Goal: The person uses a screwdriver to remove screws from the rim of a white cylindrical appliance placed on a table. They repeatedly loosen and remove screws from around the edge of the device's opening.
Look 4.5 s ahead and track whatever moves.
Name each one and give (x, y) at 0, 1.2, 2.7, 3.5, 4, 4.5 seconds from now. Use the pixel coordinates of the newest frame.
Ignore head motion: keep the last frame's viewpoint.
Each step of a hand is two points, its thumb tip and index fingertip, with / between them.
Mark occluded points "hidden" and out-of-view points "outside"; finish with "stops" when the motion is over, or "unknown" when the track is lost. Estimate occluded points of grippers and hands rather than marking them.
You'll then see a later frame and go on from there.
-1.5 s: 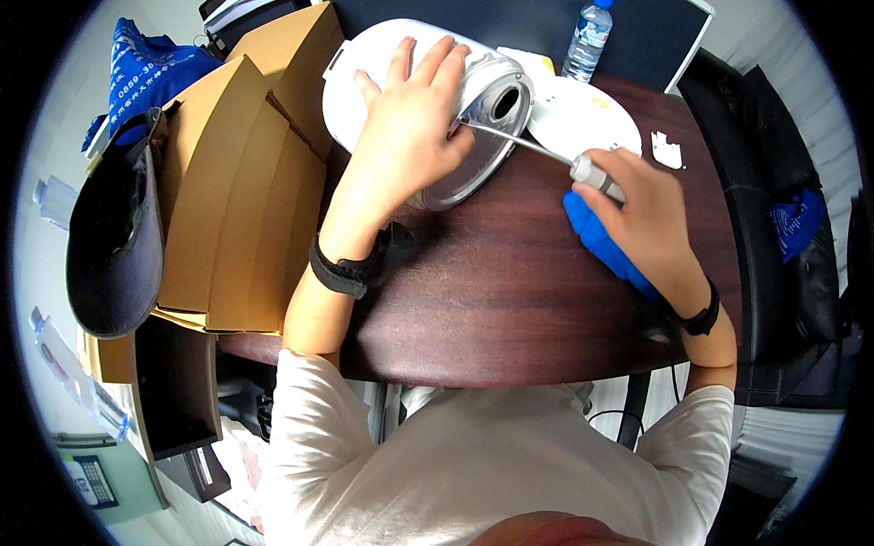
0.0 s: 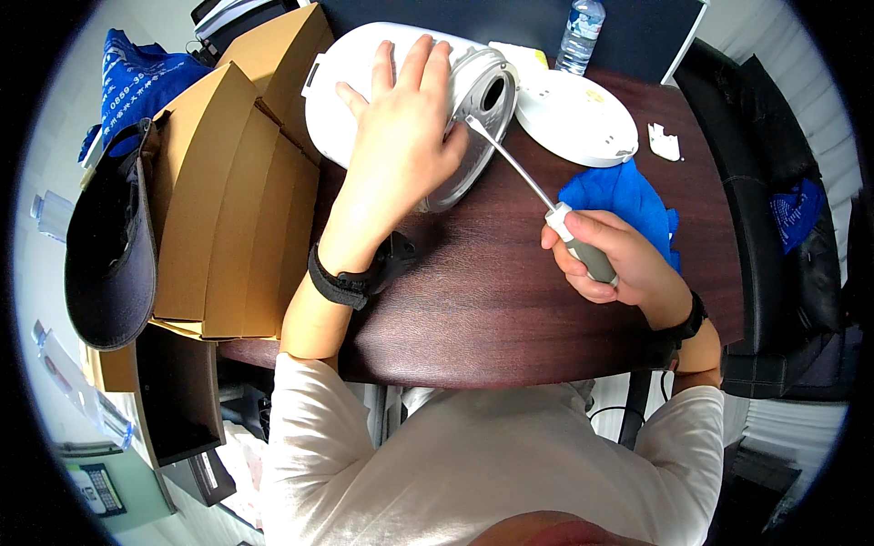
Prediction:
screwdriver with grey and white handle: (550, 206) (555, 188) (549, 216) (562, 168) (544, 206) (546, 205)
right hand: (565, 209)/(543, 247) (556, 211)/(565, 200) (560, 216)/(543, 262) (573, 186)/(570, 166) (555, 214)/(533, 234) (556, 222)/(544, 235)

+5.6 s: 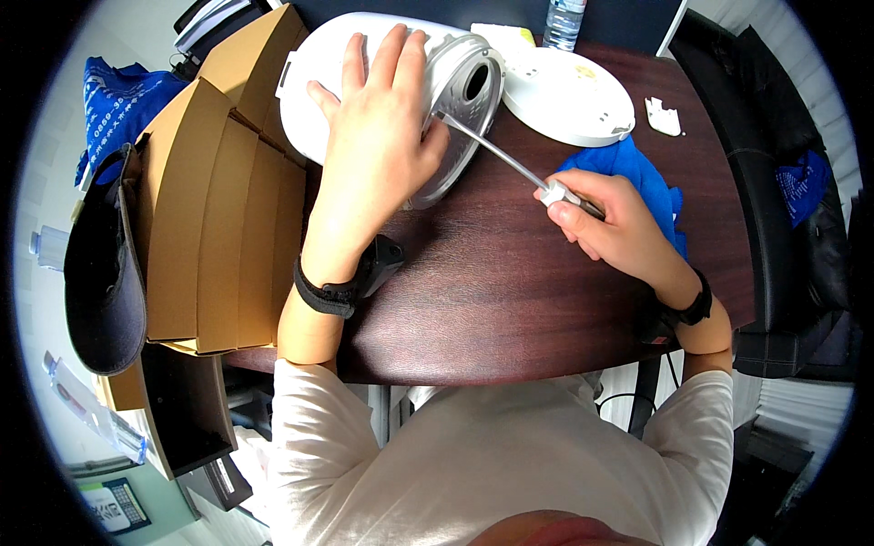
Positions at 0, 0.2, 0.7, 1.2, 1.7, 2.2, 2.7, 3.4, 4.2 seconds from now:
screwdriver with grey and white handle: (538, 182) (538, 179) (563, 110) (573, 125) (547, 174) (549, 140) (556, 144) (540, 184) (539, 188)
right hand: (546, 209)/(544, 213) (545, 208)/(545, 200) (593, 116)/(587, 89) (582, 161)/(584, 147) (556, 195)/(572, 222) (567, 166)/(573, 142) (570, 175)/(571, 162) (550, 207)/(554, 230) (545, 214)/(556, 235)

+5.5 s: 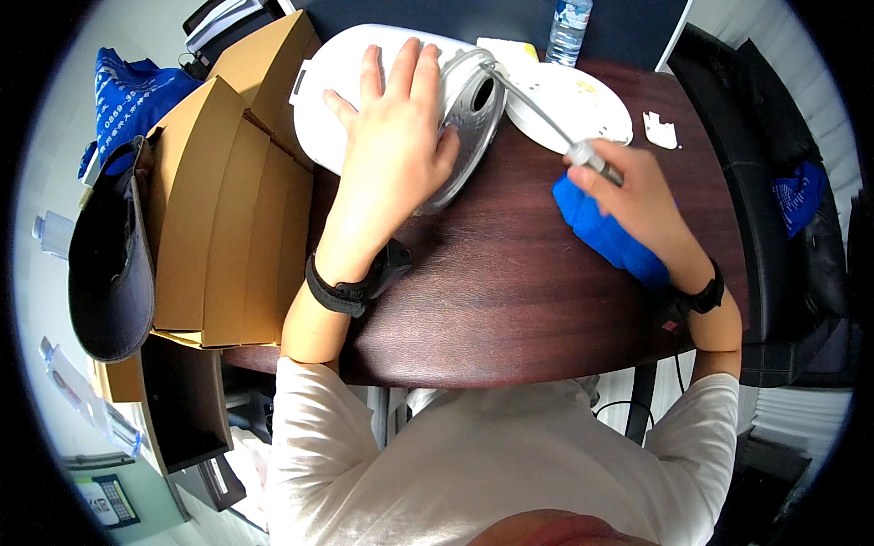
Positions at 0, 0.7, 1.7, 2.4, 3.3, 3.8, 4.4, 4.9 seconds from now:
white cylindrical appliance: (400, 113) (401, 113) (402, 113) (397, 113) (402, 113) (405, 112) (401, 116) (387, 127)
screwdriver with grey and white handle: (565, 138) (538, 196) (470, 121) (448, 133) (674, 120) (691, 146) (705, 147) (578, 150)
left hand: (438, 125)/(428, 49) (434, 123)/(425, 48) (442, 123)/(426, 49) (443, 124)/(424, 49) (432, 122)/(425, 48) (418, 125)/(420, 49) (428, 126)/(417, 51) (392, 133)/(391, 48)
right hand: (570, 172)/(568, 165) (547, 221)/(537, 233) (449, 138)/(463, 127) (447, 142)/(459, 121) (667, 133)/(675, 132) (677, 144)/(681, 155) (696, 149)/(689, 151) (575, 173)/(566, 167)

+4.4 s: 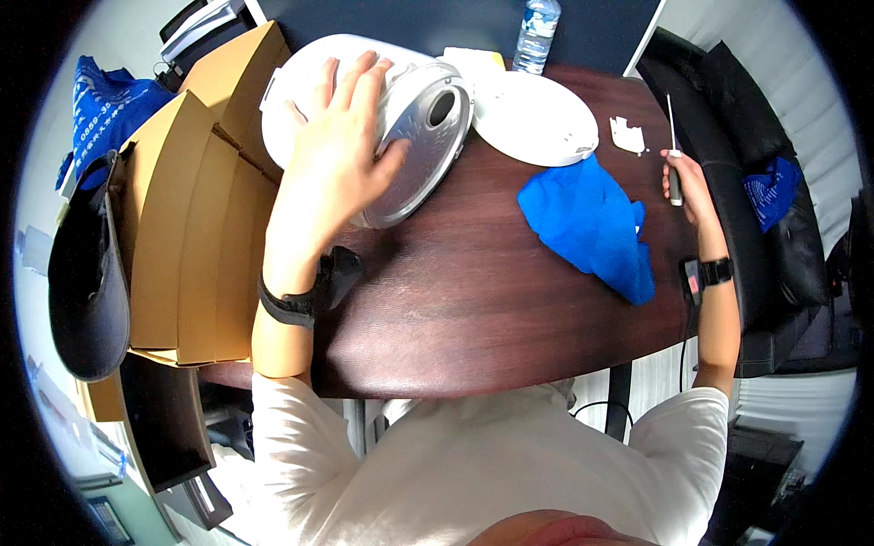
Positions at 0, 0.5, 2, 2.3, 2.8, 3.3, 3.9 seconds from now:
white cylindrical appliance: (369, 128) (355, 140) (381, 123) stops
screwdriver with grey and white handle: (675, 152) (544, 158) (523, 185) (497, 192) (489, 206) (492, 207) (505, 190)
left hand: (395, 138)/(386, 64) (360, 146)/(360, 61) (403, 137)/(371, 86) (401, 137)/(385, 70) (415, 130)/(424, 64) stops
right hand: (665, 153)/(658, 156) (542, 181)/(533, 175) (528, 205)/(522, 200) (506, 210)/(494, 210) (503, 209)/(478, 232) (507, 209)/(481, 232) (503, 217)/(511, 188)

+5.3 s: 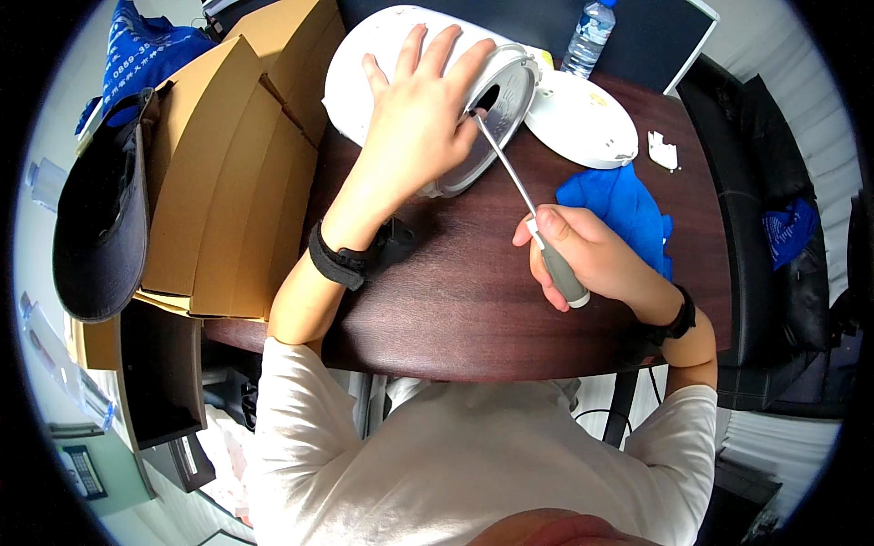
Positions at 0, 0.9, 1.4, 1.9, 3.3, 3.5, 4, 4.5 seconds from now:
screwdriver with grey and white handle: (533, 212) (570, 142) (567, 163) (545, 187) stops
right hand: (535, 209)/(521, 245) (579, 168)/(590, 126) (575, 178)/(566, 196) (554, 188)/(545, 219) (561, 181)/(549, 224) (561, 183)/(545, 229) stops

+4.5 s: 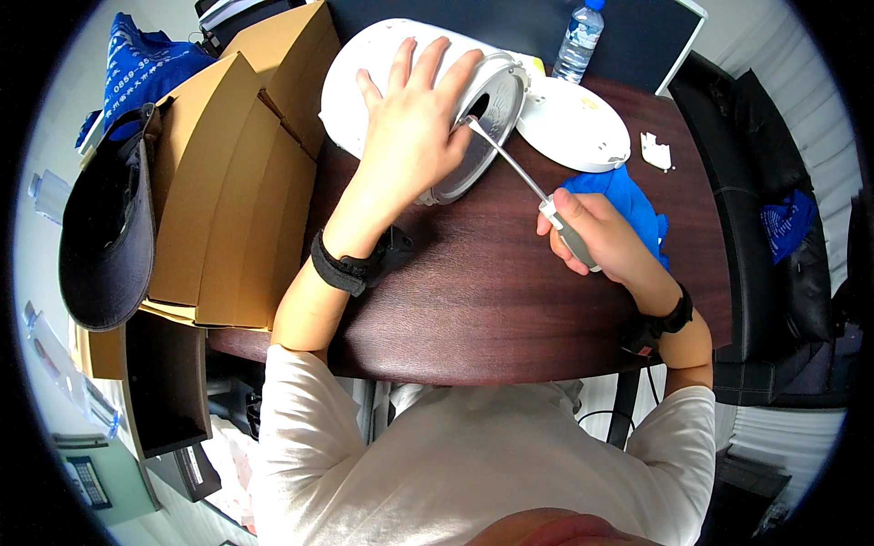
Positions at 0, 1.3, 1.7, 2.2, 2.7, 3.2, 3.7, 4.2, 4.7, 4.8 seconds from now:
screwdriver with grey and white handle: (541, 197) (561, 153) (545, 190) (537, 197) (563, 152) (536, 200) (535, 200) (536, 205) (561, 168) (565, 151)
right hand: (554, 187)/(540, 236) (564, 174)/(582, 141) (558, 186)/(544, 227) (547, 192)/(538, 234) (567, 176)/(585, 146) (547, 199)/(534, 233) (545, 197)/(534, 237) (546, 201)/(536, 244) (560, 195)/(585, 169) (571, 176)/(588, 142)

